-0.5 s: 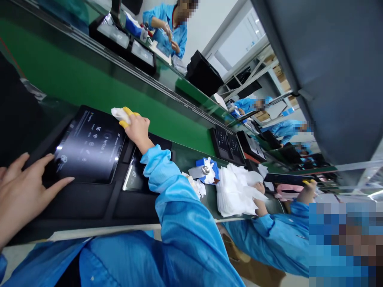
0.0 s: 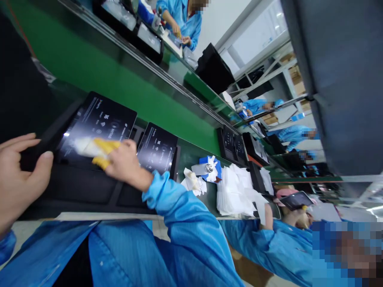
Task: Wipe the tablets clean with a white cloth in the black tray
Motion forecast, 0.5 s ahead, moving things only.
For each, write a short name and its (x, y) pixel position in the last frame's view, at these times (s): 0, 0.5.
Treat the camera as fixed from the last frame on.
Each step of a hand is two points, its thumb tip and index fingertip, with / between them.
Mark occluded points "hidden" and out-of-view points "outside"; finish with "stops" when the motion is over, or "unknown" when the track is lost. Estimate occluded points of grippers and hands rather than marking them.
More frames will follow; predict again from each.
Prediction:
white wiping cloth: (86, 147) (69, 134)
right hand: (98, 158)/(102, 145) (79, 151)/(84, 138)

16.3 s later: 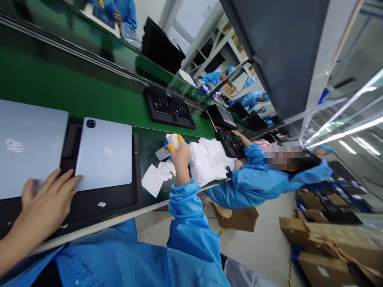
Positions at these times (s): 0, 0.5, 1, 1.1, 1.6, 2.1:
white wiping cloth: (174, 141) (128, 123) (84, 126) (85, 119) (78, 177) (93, 182)
right hand: (170, 146)/(178, 137) (127, 131)/(136, 118) (91, 128)/(95, 119) (91, 128)/(95, 121) (93, 176)/(90, 170) (103, 182)/(94, 171)

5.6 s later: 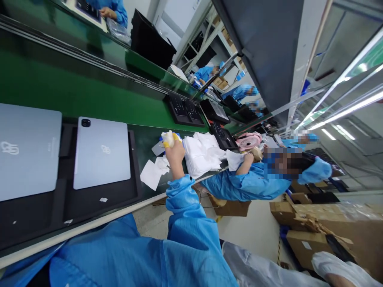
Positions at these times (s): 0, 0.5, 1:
white wiping cloth: (168, 139) (103, 113) outside
right hand: (167, 143)/(174, 135) (102, 120)/(111, 104) outside

